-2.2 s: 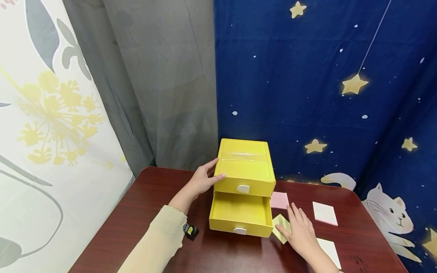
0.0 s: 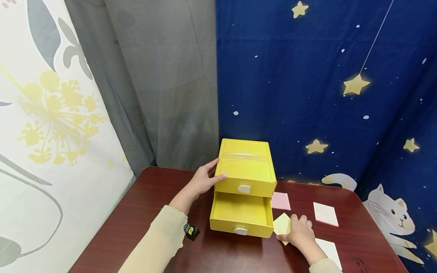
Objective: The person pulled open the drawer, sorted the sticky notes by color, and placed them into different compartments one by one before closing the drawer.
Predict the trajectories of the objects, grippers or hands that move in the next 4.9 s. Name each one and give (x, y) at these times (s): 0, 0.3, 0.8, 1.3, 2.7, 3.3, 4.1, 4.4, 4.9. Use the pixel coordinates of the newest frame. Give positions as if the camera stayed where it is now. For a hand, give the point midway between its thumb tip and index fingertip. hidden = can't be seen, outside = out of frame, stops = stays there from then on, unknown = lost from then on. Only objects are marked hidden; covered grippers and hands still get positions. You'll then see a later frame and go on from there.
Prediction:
yellow sticky note pad: (283, 227) (284, 227) (284, 227) (285, 228) (288, 216) (287, 211) (280, 212) (276, 212) (267, 212)
right hand: (282, 231) (282, 228) (285, 224) (285, 224) (289, 221) (289, 218) (281, 220) (277, 221) (269, 220)

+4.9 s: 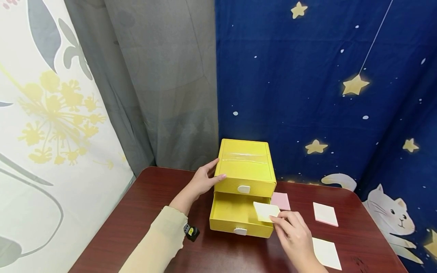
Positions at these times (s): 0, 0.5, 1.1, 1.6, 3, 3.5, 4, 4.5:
yellow sticky note pad: (267, 212) (261, 211) (257, 210) (256, 208) (251, 208) (252, 208) (252, 213) (253, 213)
right hand: (268, 220) (262, 219) (258, 216) (257, 213) (253, 212) stops

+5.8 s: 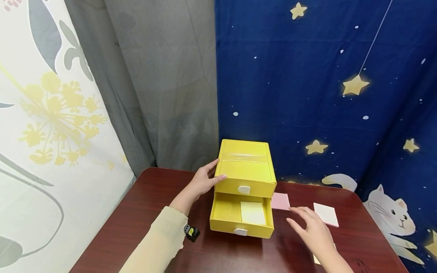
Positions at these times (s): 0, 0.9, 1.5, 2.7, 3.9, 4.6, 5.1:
yellow sticky note pad: (325, 255) (325, 255) (325, 255) (324, 253) hidden (321, 248) (315, 246)
right hand: (285, 215) (296, 230) (312, 240) (321, 253) unknown

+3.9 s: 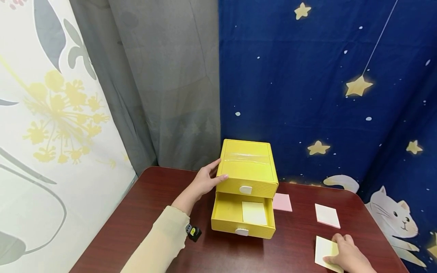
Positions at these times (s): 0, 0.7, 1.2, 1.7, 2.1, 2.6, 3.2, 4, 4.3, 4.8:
yellow sticky note pad: hidden (323, 249) (318, 247) (313, 239) (311, 232) (305, 225) (297, 219) (288, 214) (286, 213) (278, 214)

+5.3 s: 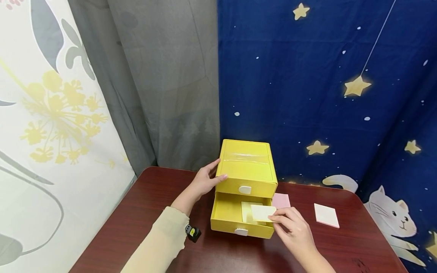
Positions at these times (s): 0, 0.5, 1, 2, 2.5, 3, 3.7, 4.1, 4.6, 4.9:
yellow sticky note pad: (264, 213) (252, 211) (242, 209) (235, 210) (235, 210) stops
right hand: (267, 221) (255, 217) (245, 215) (238, 212) (237, 213) (236, 212) (235, 217) (241, 225) (245, 225) (246, 223)

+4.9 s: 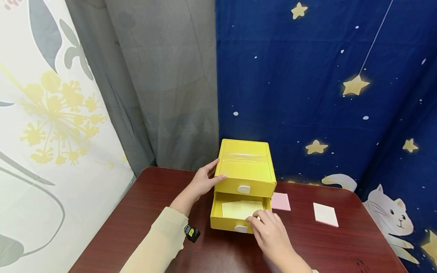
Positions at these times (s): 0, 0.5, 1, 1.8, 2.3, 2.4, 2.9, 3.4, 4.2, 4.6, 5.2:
yellow drawer with white handle: (242, 215) (242, 212) (242, 210) (242, 206) (243, 205) (242, 204) stops
right hand: (245, 222) (245, 218) (245, 214) (246, 207) (244, 207) (244, 208) (244, 209) (245, 209) (241, 213) (237, 218) (235, 224)

